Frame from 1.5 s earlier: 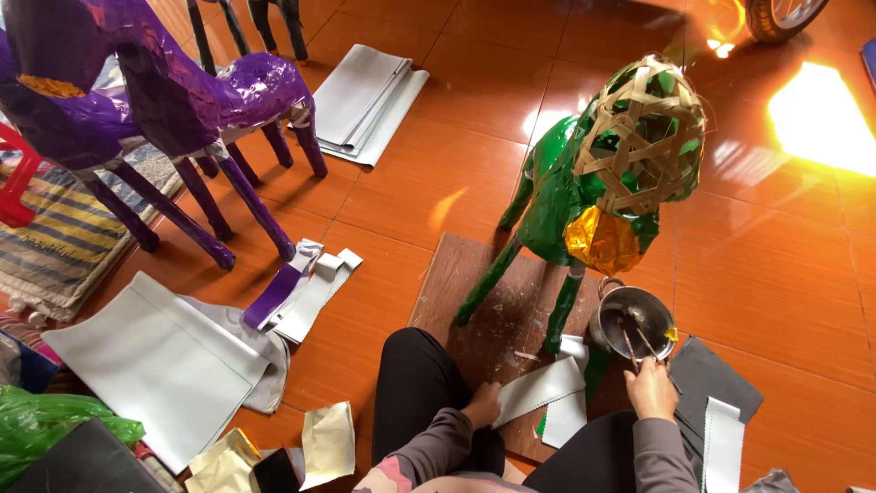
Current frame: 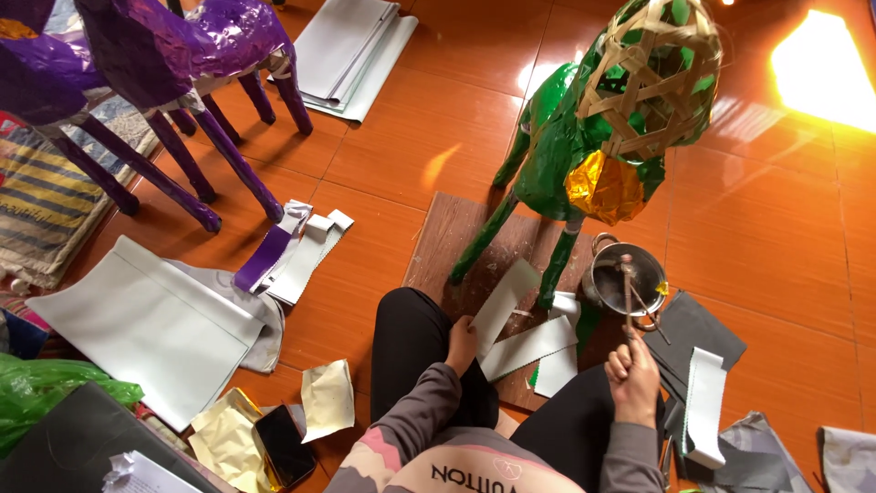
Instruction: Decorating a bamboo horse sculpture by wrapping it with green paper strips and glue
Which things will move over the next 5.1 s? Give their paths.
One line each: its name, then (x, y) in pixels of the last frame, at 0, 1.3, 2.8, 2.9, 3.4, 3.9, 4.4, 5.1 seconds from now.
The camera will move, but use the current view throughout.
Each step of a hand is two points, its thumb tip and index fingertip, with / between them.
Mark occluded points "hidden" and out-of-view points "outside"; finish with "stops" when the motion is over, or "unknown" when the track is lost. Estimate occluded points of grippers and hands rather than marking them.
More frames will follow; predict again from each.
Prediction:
wooden glue stick: (628, 301) (503, 354) (505, 307) (506, 308) (529, 324) (533, 391) (631, 296) (638, 308)
green paper strip with white back: (502, 304) (498, 303) (493, 319) (490, 321) (492, 322) (509, 310) (517, 316) (552, 292)
left hand: (473, 326)/(478, 320) (489, 341)/(484, 344) (487, 354)/(479, 355) (485, 355)/(475, 355) (487, 354)/(483, 353) (501, 318)/(506, 317) (505, 311)/(513, 313) (506, 298)/(506, 286)
right hand: (631, 337)/(625, 327) (520, 390)/(515, 375) (512, 344)/(505, 322) (517, 348)/(510, 330) (535, 345)/(531, 324) (540, 408)/(533, 392) (621, 337)/(640, 303) (626, 294)/(628, 295)

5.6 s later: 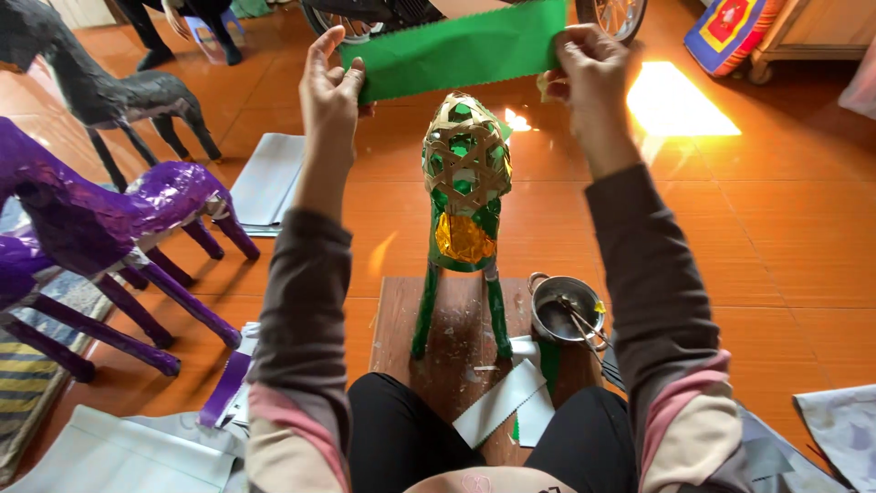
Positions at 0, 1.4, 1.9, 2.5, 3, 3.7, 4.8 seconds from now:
green paper strip with white back: (458, 52) (452, 97) (477, 109) hidden hidden hidden hidden
left hand: (359, 63)/(342, 31) (379, 110)/(378, 104) (410, 177)/(418, 178) (418, 187)/(426, 172) (387, 172)/(386, 150) (456, 175)/(418, 139) (463, 406)/(456, 404)
right hand: (556, 39)/(559, 42) (534, 102)/(539, 97) (506, 158)/(511, 155) (478, 197)/(477, 179) (518, 185)/(515, 155) (510, 202)/(504, 173) (477, 442)/(480, 438)

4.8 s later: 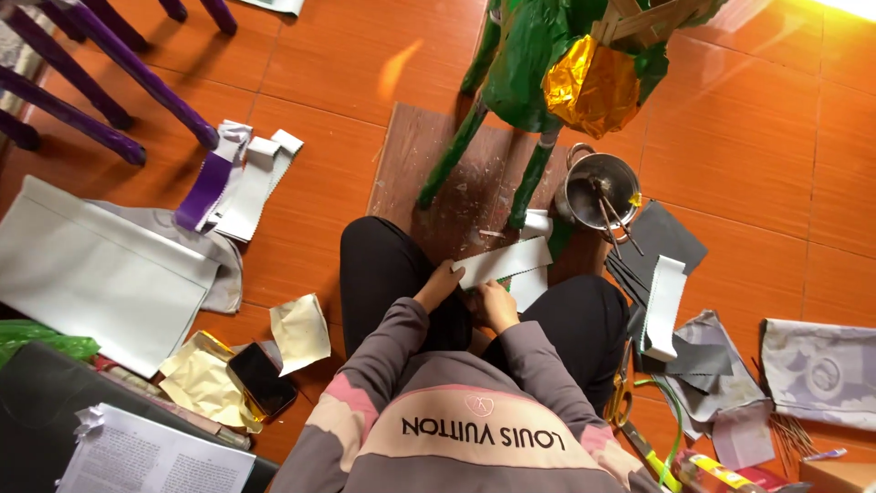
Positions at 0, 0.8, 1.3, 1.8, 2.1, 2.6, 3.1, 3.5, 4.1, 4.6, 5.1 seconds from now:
wooden glue stick: (606, 226) (608, 212) (614, 203) (582, 224) (586, 229) (595, 224) (597, 229) (603, 219) (601, 199) (584, 218) (588, 219)
green paper strip with white back: (502, 260) (509, 278) (512, 276) (511, 266) (507, 270) (481, 232) (469, 229) (469, 229) (468, 228) (468, 232) (467, 235)
left hand: (466, 263)/(457, 259) (477, 270)/(475, 270) (475, 279)/(475, 277) (468, 271)/(476, 263) (477, 273)/(476, 265) (454, 258)/(457, 253) (419, 278)/(430, 258) (453, 240)/(454, 239) (457, 257)/(457, 243) (460, 262)/(453, 248) (460, 264)/(451, 250)
right hand: (473, 299)/(476, 296) (610, 240)/(610, 232) (630, 230)/(622, 226) (587, 257)/(582, 252) (591, 262)/(590, 257) (590, 264)/(586, 261) (596, 265)/(589, 258) (600, 252)/(606, 243) (611, 220)/(608, 217) (583, 236)/(592, 225) (591, 251)/(589, 244)

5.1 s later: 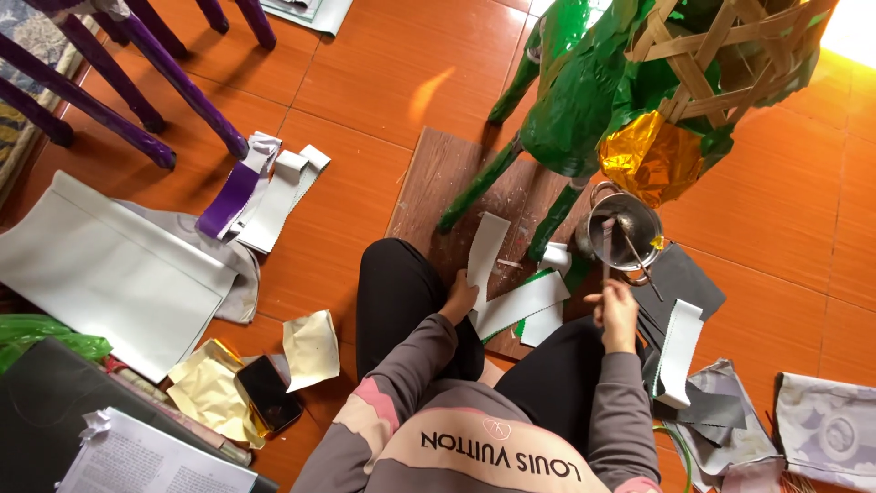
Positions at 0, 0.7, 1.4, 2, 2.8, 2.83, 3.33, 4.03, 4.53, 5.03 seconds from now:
wooden glue stick: (606, 253) (532, 295) (493, 275) (509, 342) (510, 262) (507, 260) (528, 284) (627, 283) (614, 250) (618, 252)
green paper strip with white back: (483, 257) (485, 247) (483, 250) (483, 247) (481, 252) (481, 251) (491, 255) (492, 259) (487, 268) (516, 294)
left hand: (475, 286)/(467, 271) (477, 277)/(471, 264) (476, 284)/(469, 282) (473, 278)/(469, 280) (475, 277)/(472, 280) (475, 277)/(472, 280) (485, 275)/(485, 282) (486, 280)/(490, 279) (486, 289)/(493, 287) (502, 289)/(512, 287)
right hand: (608, 285)/(606, 277) (544, 321)/(540, 316) (511, 311)/(505, 295) (518, 362)/(510, 346) (515, 279)/(511, 259) (515, 280)/(509, 260) (527, 300)/(522, 281) (621, 305)/(623, 294) (628, 253)/(639, 239) (573, 221)/(605, 186)

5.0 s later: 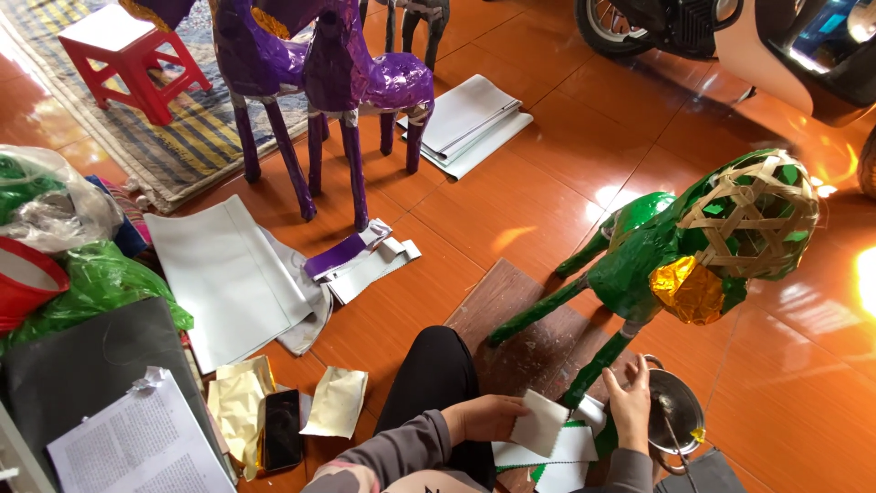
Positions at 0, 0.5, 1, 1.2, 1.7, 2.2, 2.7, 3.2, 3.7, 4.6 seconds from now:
green paper and bamboo horse sculpture: (671, 257) (683, 256) (683, 271) (689, 275) (689, 275) (689, 275) (689, 275) (689, 275) (689, 275) (685, 263)
green paper strip with white back: (539, 422) (530, 419) (532, 419) (534, 409) (568, 398) (590, 390) (750, 151) (729, 148) (727, 151) (740, 157)
left hand: (527, 411)/(536, 414) (523, 403)/(537, 405) (528, 406)/(537, 404) (529, 392)/(538, 392) (552, 388)/(552, 389) (518, 367)/(533, 357) (697, 95)/(690, 105) (637, 155)/(668, 159) (647, 185)/(669, 184) (687, 206)/(675, 190)
right hand: (606, 369)/(640, 351) (603, 354)/(627, 337) (606, 365)/(636, 346) (610, 381)/(619, 369) (593, 408)/(592, 405) (688, 424)/(695, 422) outside (838, 250)/(810, 229) (807, 263)/(787, 242) (762, 261)/(744, 257)

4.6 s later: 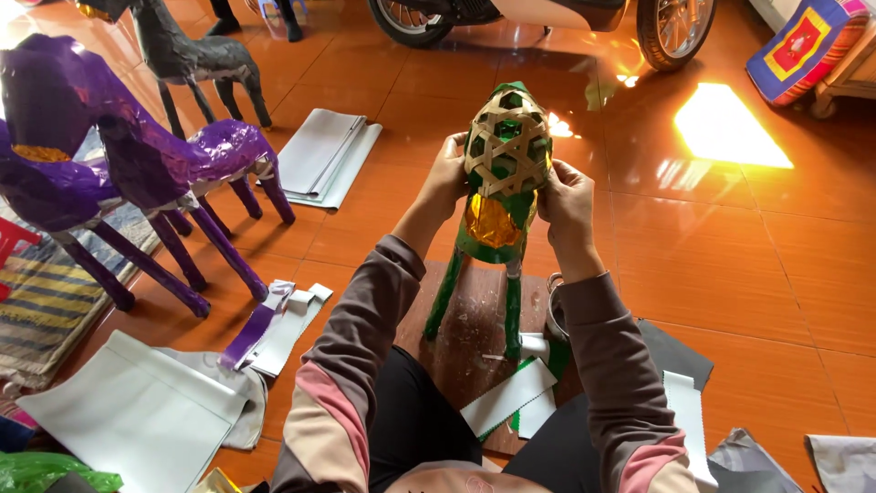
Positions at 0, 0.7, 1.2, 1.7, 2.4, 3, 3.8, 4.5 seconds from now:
left hand: (482, 144)/(473, 136) (472, 171)/(471, 142) (480, 227)/(484, 205) (477, 395)/(482, 392) (490, 396)/(489, 407) (487, 416)/(488, 403) (475, 399)/(484, 397) (475, 393)/(482, 390)
right hand: (543, 161)/(533, 164) (557, 195)/(529, 171) (562, 233)/(550, 201) (479, 414)/(489, 418) (492, 422)/(496, 419) (561, 353)/(564, 346) (573, 337)/(571, 330) (574, 360)/(572, 351)

